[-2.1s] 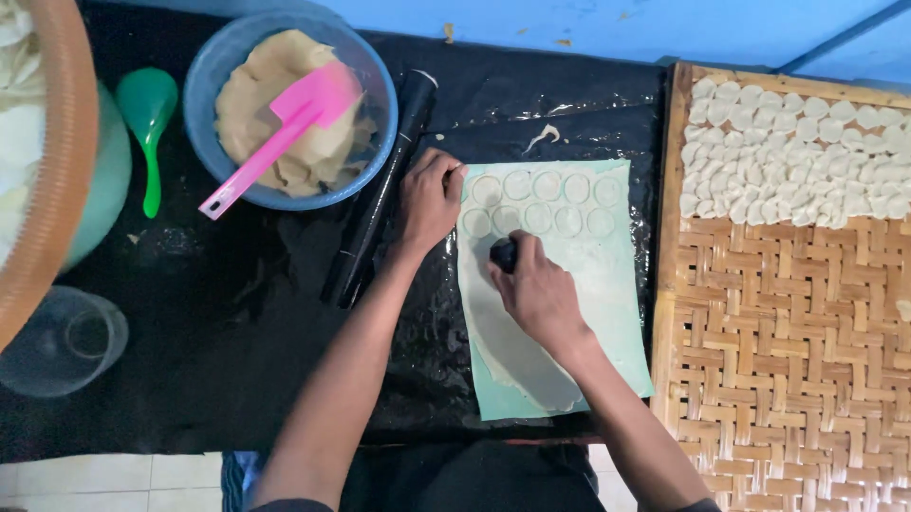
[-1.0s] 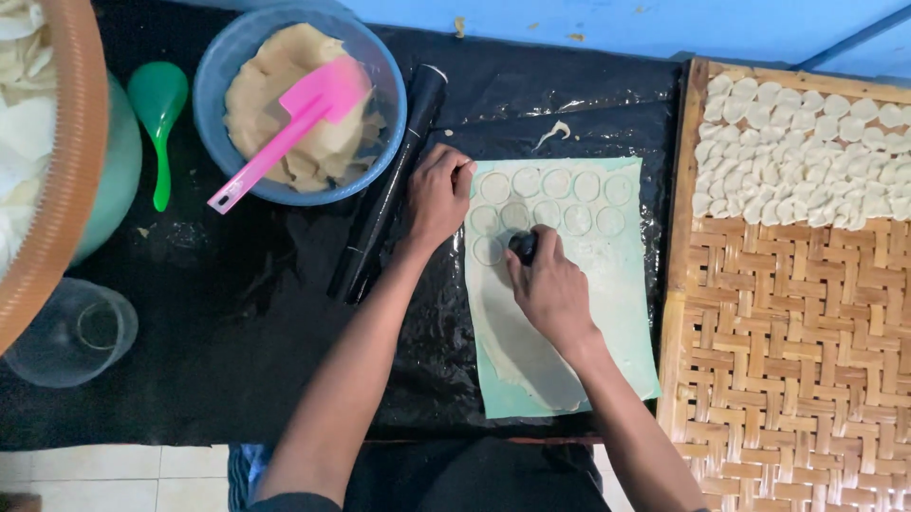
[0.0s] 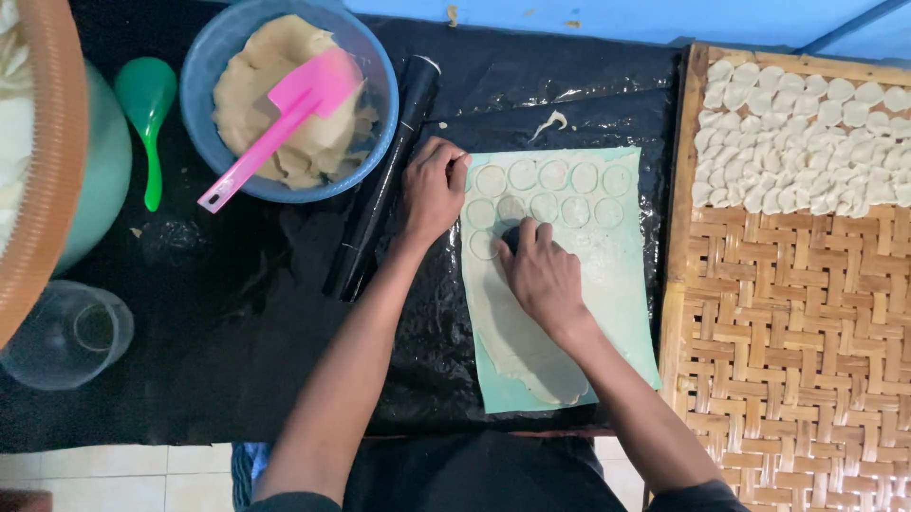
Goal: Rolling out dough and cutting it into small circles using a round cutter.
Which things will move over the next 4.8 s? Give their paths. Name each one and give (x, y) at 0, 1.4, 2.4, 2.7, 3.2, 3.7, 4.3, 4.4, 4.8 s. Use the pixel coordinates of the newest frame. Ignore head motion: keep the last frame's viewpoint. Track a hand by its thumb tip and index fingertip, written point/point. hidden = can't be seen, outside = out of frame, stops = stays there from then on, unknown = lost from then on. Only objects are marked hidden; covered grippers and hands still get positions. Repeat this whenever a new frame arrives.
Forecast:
black round cutter: (512, 239) (580, 238) (615, 229) (612, 236) (603, 237) (500, 258) (477, 253) (478, 254) (486, 285)
green mat with rolled dough: (558, 279) (543, 269) (551, 271) (551, 272) (551, 274) (552, 267) stops
left hand: (468, 157)/(459, 159) (457, 147)/(454, 149) (460, 149)/(455, 153) (461, 150)/(455, 154) (460, 150)/(455, 154) (477, 134)/(470, 139) stops
right hand: (499, 245)/(530, 235) (566, 245)/(600, 224) (595, 232)/(626, 228) (593, 239)/(630, 230) (593, 235)/(628, 233) (488, 272)/(511, 240) (462, 264)/(493, 246) (465, 262)/(497, 244) (472, 298)/(500, 271)

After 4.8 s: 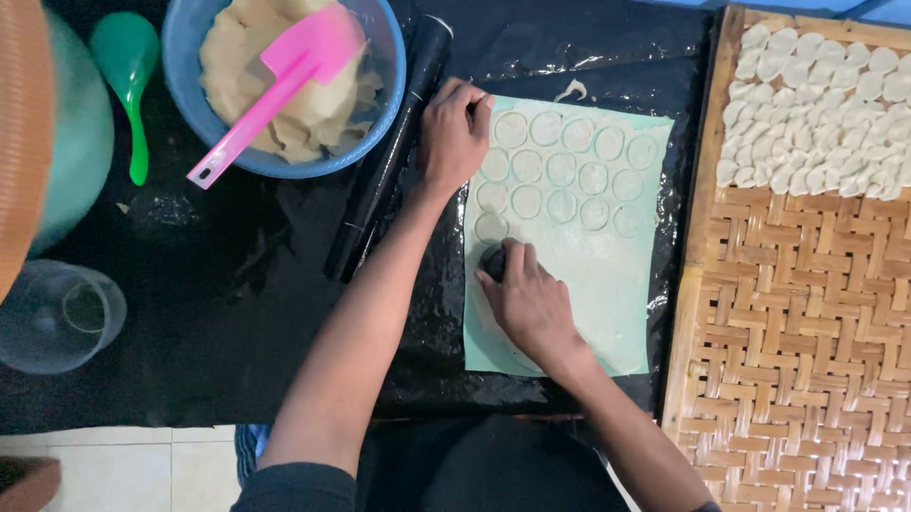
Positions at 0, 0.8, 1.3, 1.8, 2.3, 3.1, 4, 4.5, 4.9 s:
black round cutter: (494, 262) (496, 274) (484, 302) (527, 248) (519, 232) (555, 233) (601, 245) (579, 240) (597, 240)
right hand: (479, 275)/(508, 248) (483, 284)/(514, 258) (468, 316)/(498, 290) (509, 259)/(545, 233) (501, 244)/(535, 223) (542, 250)/(571, 218) (585, 249)/(621, 232) (565, 245)/(601, 241) (585, 246)/(616, 231)

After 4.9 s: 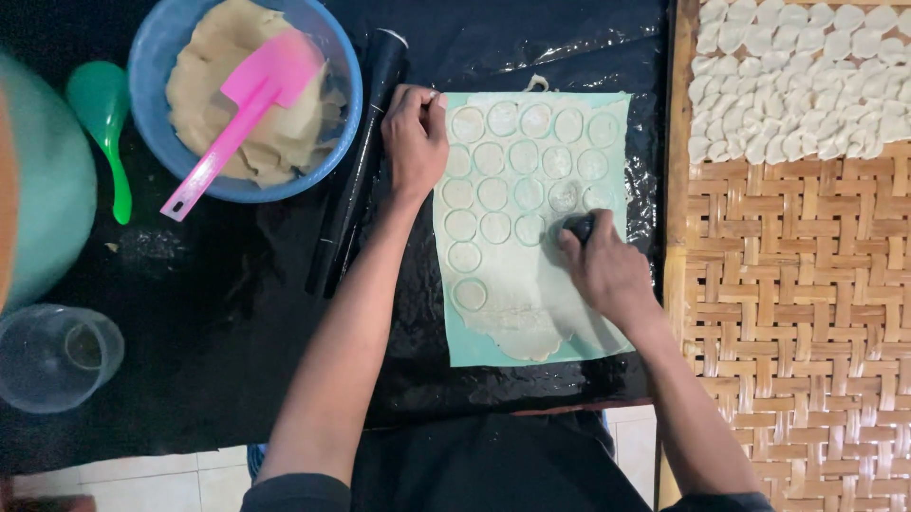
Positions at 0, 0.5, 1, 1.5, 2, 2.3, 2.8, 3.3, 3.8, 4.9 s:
black round cutter: (578, 229) (599, 229) (609, 254) (587, 349) (582, 271) (509, 232) (503, 225) (524, 236) (512, 262) (535, 232)
green mat with rolled dough: (534, 229) (533, 227) (530, 232) (534, 225) (548, 197) (544, 196) stops
right hand: (565, 236)/(597, 218) (578, 234)/(617, 231) (593, 251)/(627, 250) (579, 349)/(603, 351) (565, 268)/(600, 262) (492, 248)/(521, 214) (484, 237)/(516, 218) (508, 241)/(536, 221) (496, 276)/(530, 251) (525, 237)/(555, 219)

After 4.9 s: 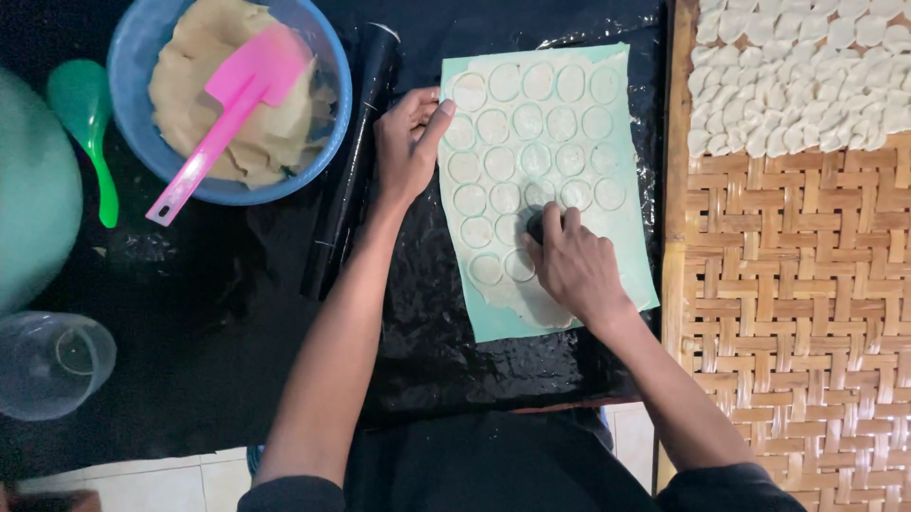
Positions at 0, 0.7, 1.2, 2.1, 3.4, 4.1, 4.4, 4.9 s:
black round cutter: (539, 226) (554, 264) (547, 262) (585, 247) (558, 218) (552, 253) (555, 252) (597, 222)
green mat with rolled dough: (542, 192) (544, 191) (548, 196) (542, 182) (534, 168) stops
left hand: (448, 104)/(448, 92) (449, 106)/(449, 94) (450, 107)/(454, 85) (449, 173)/(449, 130) (423, 145)/(447, 125) stops
right hand: (529, 232)/(560, 213) (539, 274)/(569, 251) (532, 270)/(567, 250) (568, 252)/(599, 236) (547, 225)/(582, 206) (539, 261)/(574, 244) (540, 262)/(575, 246) (582, 226)/(619, 208)

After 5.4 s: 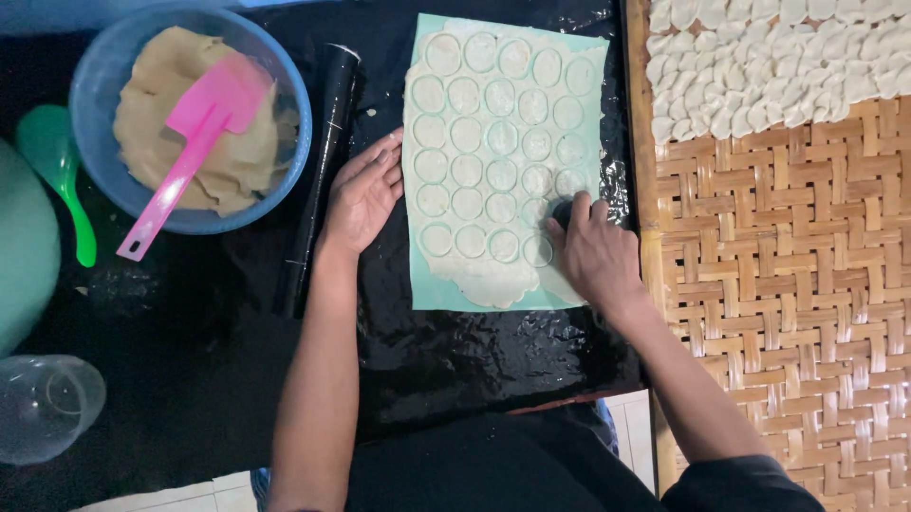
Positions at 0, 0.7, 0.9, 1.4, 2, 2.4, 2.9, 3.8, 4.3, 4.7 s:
black round cutter: (565, 213) (571, 245) (566, 246) (577, 280) (570, 276) (531, 276) (512, 277) (483, 280) stops
right hand: (551, 220)/(587, 205) (552, 251)/(588, 241) (550, 252)/(587, 234) (564, 289)/(595, 266) (555, 287)/(589, 262) (520, 289)/(549, 259) (500, 293)/(525, 262) (472, 295)/(496, 261) stops

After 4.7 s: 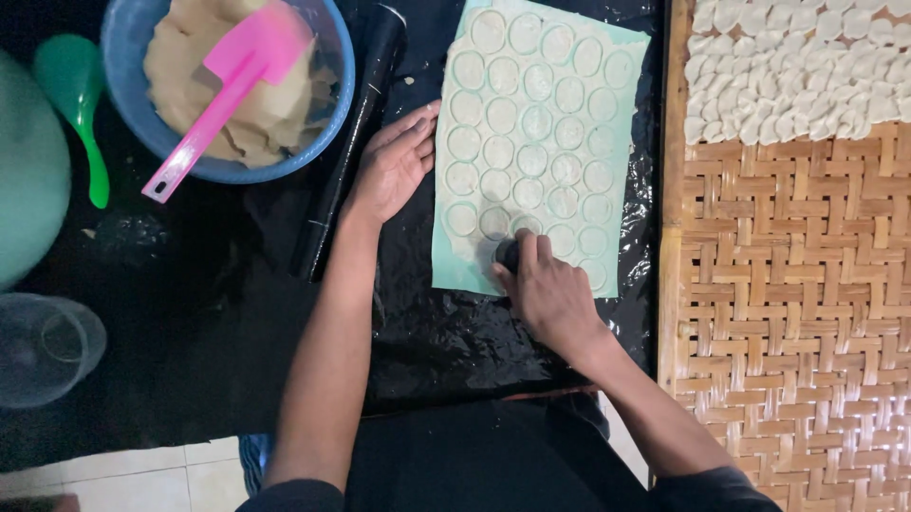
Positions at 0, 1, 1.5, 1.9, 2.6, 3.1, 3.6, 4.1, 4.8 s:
black round cutter: (508, 255) (484, 240) (646, 77) (659, 81) stops
pink spatula: (231, 94) (231, 94) (231, 94) (231, 94) (330, 114) (549, 186) (550, 214) (548, 220) (549, 211)
left hand: (418, 120)/(443, 100) (417, 123)/(442, 102) (429, 148)/(431, 123) (429, 161)/(426, 129) (425, 181)/(424, 142) (439, 158)/(459, 127) (439, 149)/(460, 117) stops
right hand: (491, 268)/(520, 242) (472, 245)/(506, 228) (625, 91)/(672, 46) (205, 131)/(196, 77) (364, 170)/(343, 130) (554, 220)/(549, 207) (559, 245)/(563, 215) (555, 248)/(559, 223) (556, 240)/(560, 212)

